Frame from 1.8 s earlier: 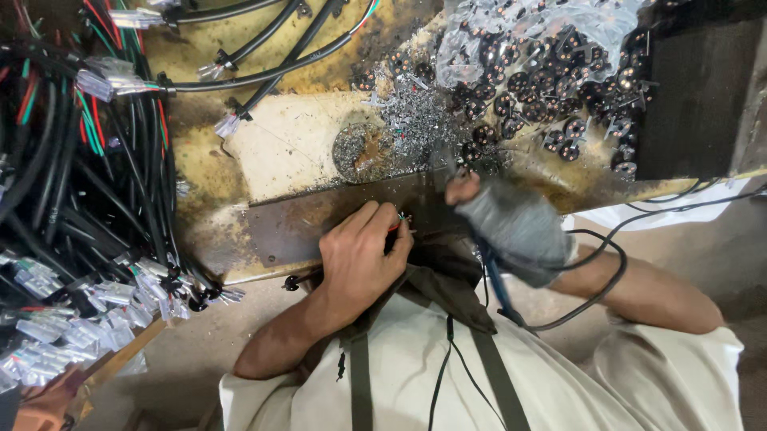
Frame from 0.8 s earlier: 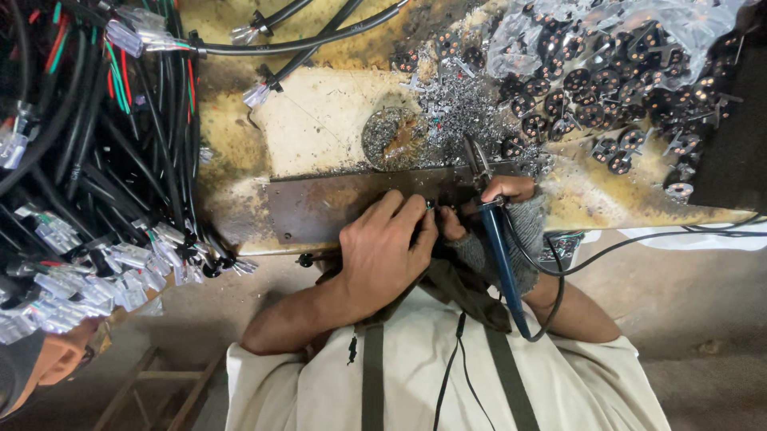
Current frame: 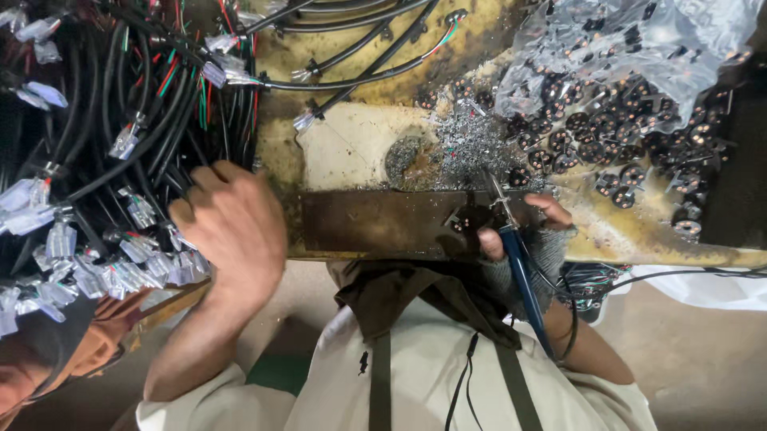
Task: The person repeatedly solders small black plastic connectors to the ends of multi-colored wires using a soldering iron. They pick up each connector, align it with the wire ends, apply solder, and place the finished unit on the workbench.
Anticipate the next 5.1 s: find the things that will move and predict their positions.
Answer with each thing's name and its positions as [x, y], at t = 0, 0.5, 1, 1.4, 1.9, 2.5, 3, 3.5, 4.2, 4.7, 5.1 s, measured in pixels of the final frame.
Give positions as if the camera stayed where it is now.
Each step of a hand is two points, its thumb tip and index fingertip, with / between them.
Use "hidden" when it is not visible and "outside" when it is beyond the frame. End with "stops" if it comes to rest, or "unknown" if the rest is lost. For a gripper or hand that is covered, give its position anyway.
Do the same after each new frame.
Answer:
blue soldering iron: [513, 248] [528, 252] [539, 242] [525, 236] [511, 240] [509, 254] [520, 242] [519, 255] [537, 296] [514, 306] [514, 307]
black cable with colored wires: hidden [109, 155] [431, 247] [420, 243] [412, 239] [414, 247] [424, 246] [387, 214] [416, 247] [426, 250] [430, 251]
left hand: [259, 164]/[226, 173] [157, 200]/[143, 184] [447, 250]/[438, 252] [444, 228]/[441, 217] [436, 226]/[433, 218] [434, 240]/[436, 252] [441, 241]/[435, 232] [406, 197]/[398, 196] [442, 238]/[437, 232] [448, 242]/[437, 235] [449, 245]/[439, 235]
right hand: [486, 232]/[532, 206] [495, 236]/[509, 212] [475, 225]/[486, 213] [474, 224]/[521, 202] [462, 229]/[469, 220] [458, 234]/[456, 230] [463, 234]/[476, 230] [474, 243]/[515, 229] [503, 258]/[518, 252] [494, 279]/[507, 280] [485, 293]/[504, 289]

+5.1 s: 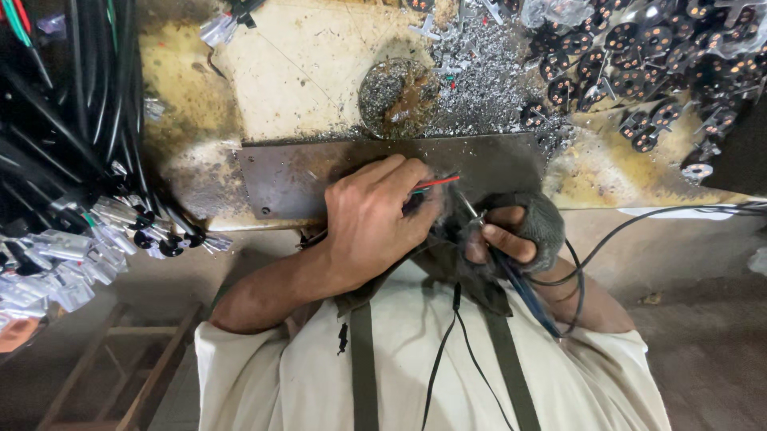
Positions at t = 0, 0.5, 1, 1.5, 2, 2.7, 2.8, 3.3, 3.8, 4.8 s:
blue soldering iron: [501, 254] [523, 250] [543, 242] [511, 188] [503, 185] [491, 193] [489, 192] [469, 195] [459, 208] [477, 250]
black cable with colored wires: [412, 201] [415, 199] [416, 195] [409, 184] [398, 193] [350, 151] [348, 147] [369, 194] [375, 205] [405, 201]
small round black connector: [441, 189] [441, 189] [441, 189] hidden hidden [412, 167] [408, 163] [426, 196] [437, 186] [430, 183]
left hand: [435, 193]/[424, 181] [438, 188]/[424, 184] [438, 183]/[425, 177] [438, 180]/[418, 176] [431, 182]/[429, 173] [381, 128]/[365, 137] [377, 120]/[363, 131] [395, 165]/[382, 177] [421, 216]/[424, 213] [421, 188]/[406, 188]
right hand: [467, 237]/[493, 238] [496, 226]/[515, 224] [508, 214]/[527, 197] [445, 172]/[457, 164] [439, 162]/[445, 158] [438, 177]/[482, 158] [434, 174]/[479, 158] [422, 194]/[427, 165] [447, 203]/[445, 185] [450, 227]/[464, 231]

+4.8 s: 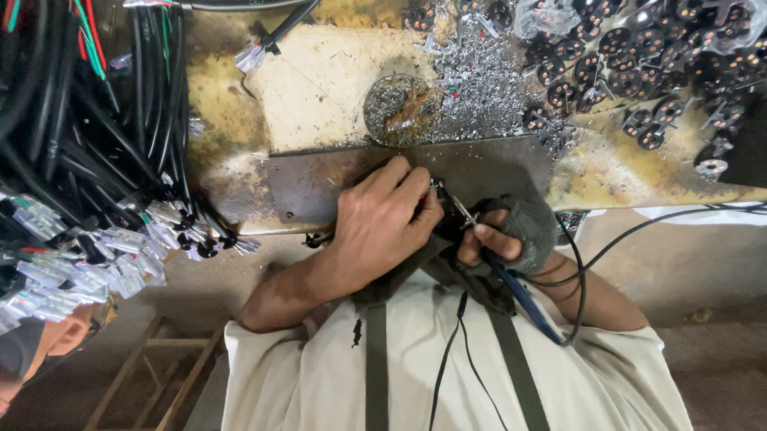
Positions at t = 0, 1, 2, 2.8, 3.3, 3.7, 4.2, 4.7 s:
blue soldering iron: [491, 254] [527, 256] [500, 258] [581, 113] [512, 210] [530, 208] [567, 162] [501, 183]
black cable with colored wires: [418, 206] [428, 206] [429, 199] [427, 189] [433, 187] [432, 185] stops
small round black connector: [436, 184] [441, 186] [441, 183] [442, 175] [444, 175] [444, 173] [446, 172] [436, 165]
small round black connector: hidden hidden hidden hidden hidden hidden [518, 145] [472, 170]
left hand: [433, 194]/[418, 194] [436, 196]/[425, 188] [435, 193]/[423, 191] [438, 181]/[422, 184] [439, 184]/[426, 180] [439, 177]/[425, 175] stops
right hand: [465, 232]/[478, 234] [502, 232]/[515, 222] [474, 241]/[484, 240] [544, 67]/[586, 58] [502, 176]/[508, 180] [522, 167]/[508, 144] [511, 147]/[559, 110] [451, 168]/[495, 145]

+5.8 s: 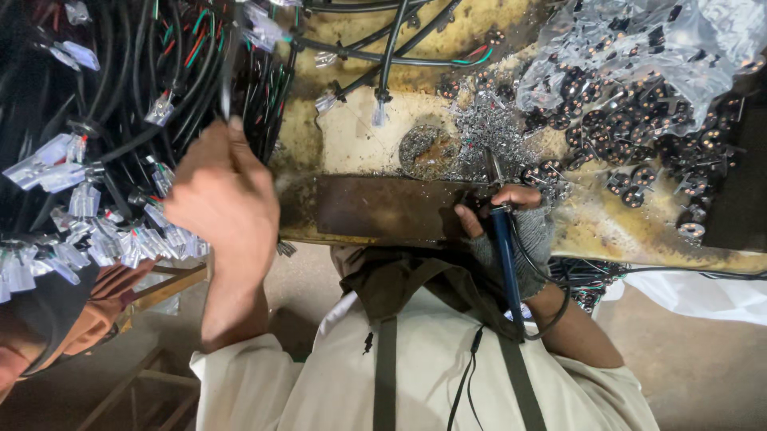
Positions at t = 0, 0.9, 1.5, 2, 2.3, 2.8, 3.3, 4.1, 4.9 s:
blue soldering iron: [502, 230] [522, 232] [532, 232] [527, 229] [520, 235] [525, 239] [496, 255] [514, 293] [520, 295]
black cable with colored wires: [228, 96] [439, 231] [447, 231] [446, 224] [422, 230] [400, 208] [406, 223] [434, 232] [437, 234]
left hand: [232, 125]/[231, 132] [457, 232]/[448, 231] [456, 219]/[453, 231] [451, 214]/[449, 204] [449, 221]/[443, 212] [415, 194]/[414, 187] [425, 219]/[416, 214] [453, 227]/[447, 220] [455, 230]/[448, 223]
right hand: [460, 209]/[501, 199] [483, 215]/[523, 197] [476, 217]/[483, 206] [478, 217]/[522, 198] [475, 211]/[480, 210] [466, 228]/[486, 215] [465, 240]/[477, 221] [499, 261]/[511, 265] [502, 268]/[515, 270]

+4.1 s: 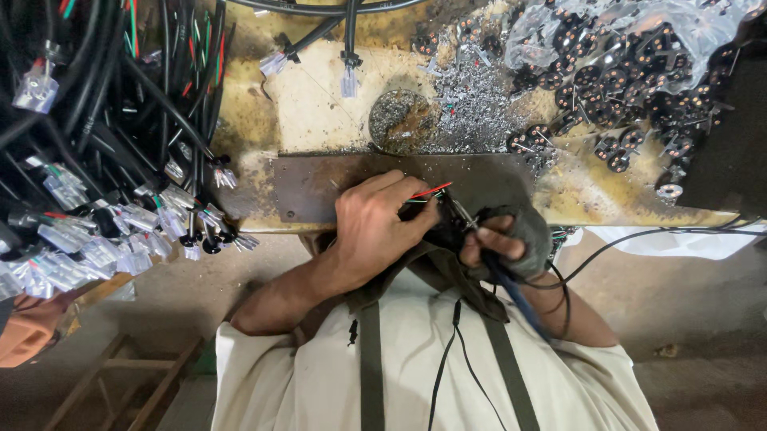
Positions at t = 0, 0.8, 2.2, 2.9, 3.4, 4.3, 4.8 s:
blue soldering iron: [493, 261] [500, 263] [496, 219] [494, 211] [489, 221] [473, 220] [488, 236]
black cable with colored wires: [410, 207] [414, 209] [408, 204] [402, 208] [370, 179] [396, 205] [403, 212]
small round black connector: [441, 195] [441, 195] hidden hidden [414, 193] [429, 198] [428, 190]
left hand: [431, 200]/[424, 192] [432, 203]/[425, 196] [434, 207]/[435, 187] [416, 191]/[416, 187] [391, 162]/[379, 167] [411, 201]/[407, 194] [422, 198]/[411, 200]
right hand: [477, 229]/[490, 233] [480, 236]/[495, 239] [452, 200]/[492, 180] [446, 200]/[473, 192] [441, 201]/[473, 193] [431, 205]/[454, 195] [463, 218]/[485, 205]

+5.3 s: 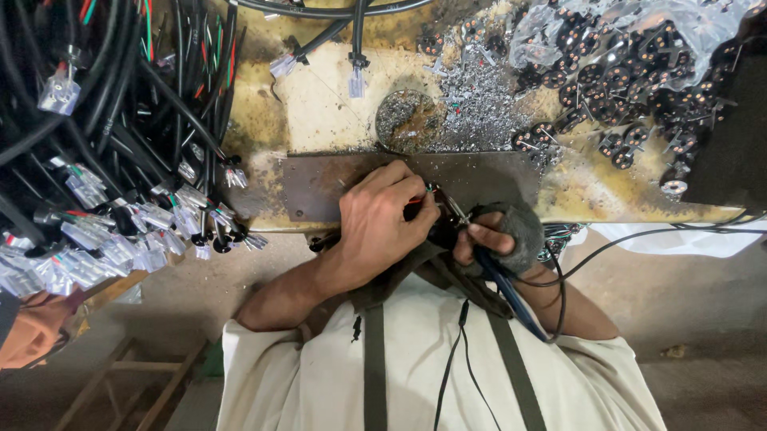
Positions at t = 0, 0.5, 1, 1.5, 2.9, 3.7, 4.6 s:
blue soldering iron: [485, 257] [490, 259] [504, 260] [508, 254] [544, 140] [515, 186] [500, 198]
small round black connector: hidden hidden hidden hidden hidden [485, 159] [460, 175]
right hand: [469, 230]/[481, 230] [473, 230]/[486, 228] [479, 230]/[492, 224] [478, 231]/[494, 225] [536, 102]/[556, 107] [477, 174]/[505, 144] [452, 177]/[496, 160]

